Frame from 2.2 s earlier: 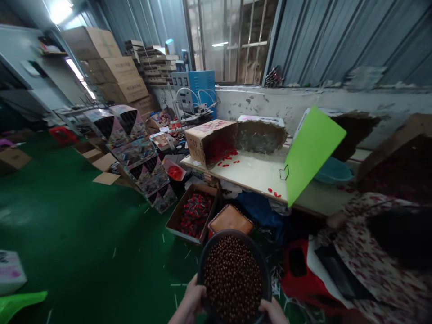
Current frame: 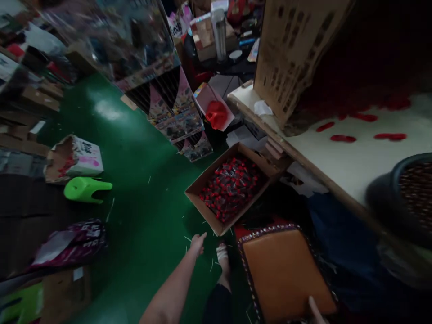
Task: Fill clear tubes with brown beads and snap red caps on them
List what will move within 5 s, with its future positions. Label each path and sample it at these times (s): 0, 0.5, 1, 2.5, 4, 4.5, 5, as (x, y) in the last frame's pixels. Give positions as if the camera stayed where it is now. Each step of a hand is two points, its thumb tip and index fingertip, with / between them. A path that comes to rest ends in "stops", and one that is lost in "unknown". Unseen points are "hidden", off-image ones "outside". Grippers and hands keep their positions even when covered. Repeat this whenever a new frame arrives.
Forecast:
red stool with orange cushion: hidden hidden (285, 271) (276, 261) stops

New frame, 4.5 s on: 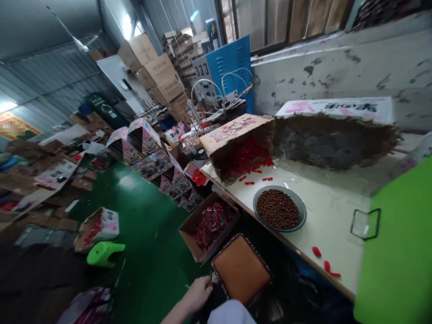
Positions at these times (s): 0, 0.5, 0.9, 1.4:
left hand: (208, 287)/(212, 289) (208, 273)/(208, 276) (218, 307)/(220, 311) (207, 292)/(209, 296)

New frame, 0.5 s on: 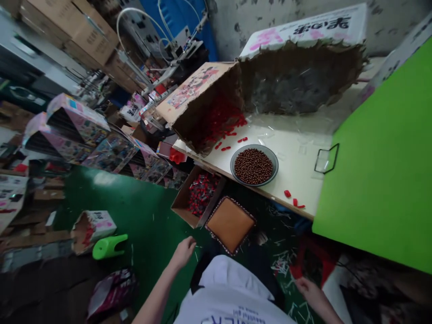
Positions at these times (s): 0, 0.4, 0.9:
left hand: (194, 243)/(196, 245) (210, 264)/(212, 265) (197, 257)/(200, 259)

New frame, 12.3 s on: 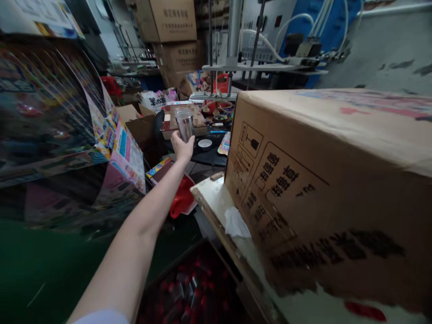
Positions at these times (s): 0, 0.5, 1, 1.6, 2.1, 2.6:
left hand: (194, 140)/(182, 134) (234, 223)/(231, 221) unknown

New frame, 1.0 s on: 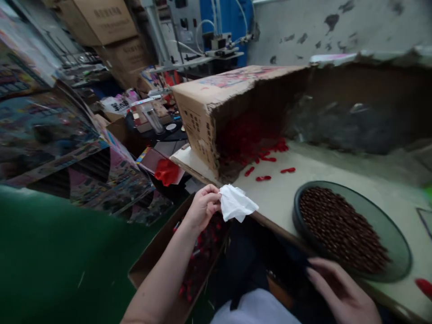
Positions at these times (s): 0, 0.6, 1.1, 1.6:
white tissue: (236, 202) (339, 283) (359, 323) (350, 285)
left hand: (222, 196)/(217, 195) (378, 310)/(348, 276) outside (380, 315)/(346, 275)
right hand: (309, 277)/(310, 264) (395, 307)/(375, 299) outside (427, 276)/(401, 272)

